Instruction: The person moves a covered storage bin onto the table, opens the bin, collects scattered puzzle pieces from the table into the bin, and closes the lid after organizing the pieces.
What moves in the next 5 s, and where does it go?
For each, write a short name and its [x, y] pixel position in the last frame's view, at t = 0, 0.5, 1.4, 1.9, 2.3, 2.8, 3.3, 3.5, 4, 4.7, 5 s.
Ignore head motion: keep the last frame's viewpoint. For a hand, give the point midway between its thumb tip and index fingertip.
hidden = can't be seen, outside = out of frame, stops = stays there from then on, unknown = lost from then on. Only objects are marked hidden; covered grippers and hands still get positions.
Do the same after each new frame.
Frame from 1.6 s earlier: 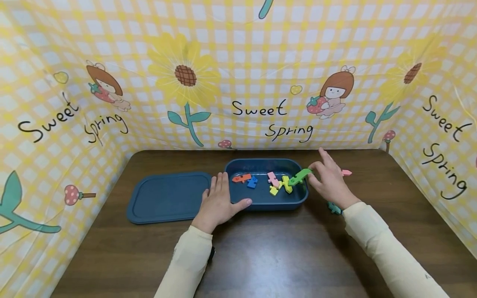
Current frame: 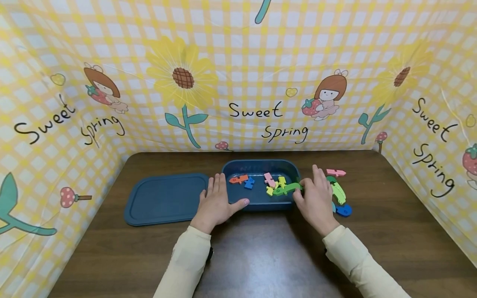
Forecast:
long green puzzle piece: [287, 189] [285, 192] [280, 198] stops
pink puzzle piece: [336, 172] [336, 172] [335, 172] [336, 172] [336, 172] [338, 175] [336, 173] [333, 174] [324, 172] [306, 172] [298, 171]
right hand: [290, 187] [287, 189] [325, 175] [331, 173] [334, 175] [335, 178] [333, 176] [329, 177] [322, 176] [304, 176] [295, 176]

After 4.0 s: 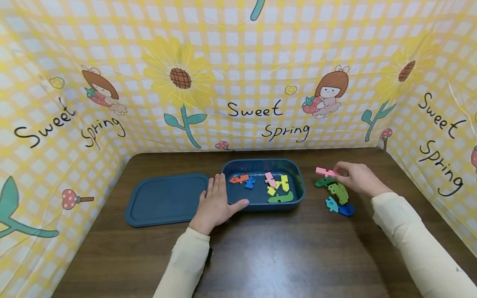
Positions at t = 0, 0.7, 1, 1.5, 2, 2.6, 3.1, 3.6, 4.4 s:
pink puzzle piece: [326, 171] [307, 172] [298, 171] [283, 174] [272, 177] [262, 176] [260, 185] stops
right hand: [324, 175] [305, 175] [296, 176] [279, 179] [266, 182] [256, 183] [253, 181] [278, 167] [318, 185]

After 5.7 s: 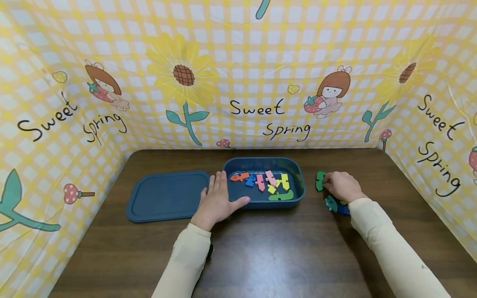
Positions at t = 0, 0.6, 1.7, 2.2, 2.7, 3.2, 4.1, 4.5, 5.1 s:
dark green puzzle piece: [320, 180] [319, 180] [319, 178] [313, 175] [307, 172] [296, 173] [278, 174] [268, 175] [253, 177]
right hand: [314, 184] [310, 179] [309, 178] [303, 174] [297, 173] unknown

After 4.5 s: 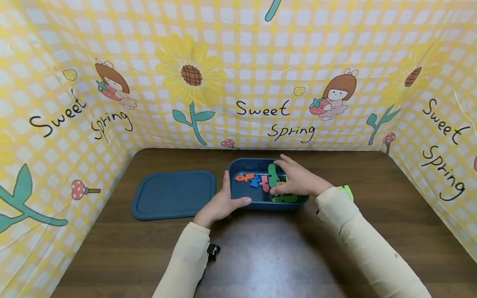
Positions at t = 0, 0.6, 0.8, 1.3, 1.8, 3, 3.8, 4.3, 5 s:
dark green puzzle piece: [273, 175] [258, 177] [255, 177] [251, 178] [245, 182] [248, 191] stops
right hand: [264, 175] [249, 176] [246, 176] [242, 178] [237, 182] [252, 173] [320, 184] [325, 202] [321, 204]

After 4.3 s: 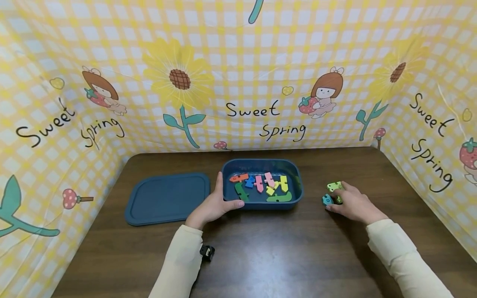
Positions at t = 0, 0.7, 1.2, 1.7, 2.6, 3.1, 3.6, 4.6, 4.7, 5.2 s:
teal puzzle piece: [328, 199] [325, 199] [328, 194] [325, 184] [300, 178] [290, 177] [279, 178] [264, 182] [262, 182] [257, 184]
right hand: [318, 200] [314, 202] [318, 197] [315, 187] [293, 183] [283, 182] [272, 182] [257, 185] [257, 185] [250, 186]

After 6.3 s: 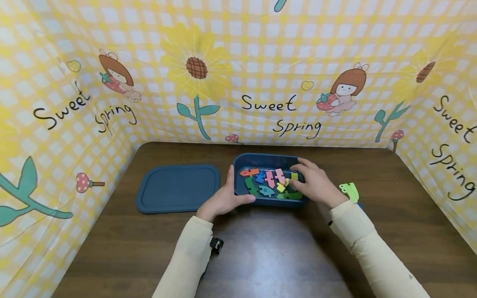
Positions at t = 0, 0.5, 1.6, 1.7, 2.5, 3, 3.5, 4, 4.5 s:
rounded dark blue puzzle piece: [361, 206] [361, 206] [358, 209] [359, 209] [359, 217] [358, 221] [358, 220] [349, 216] [342, 207]
right hand: [281, 174] [322, 181] [344, 208] [345, 209] [346, 218] [347, 223] [346, 223] [340, 217] [333, 209]

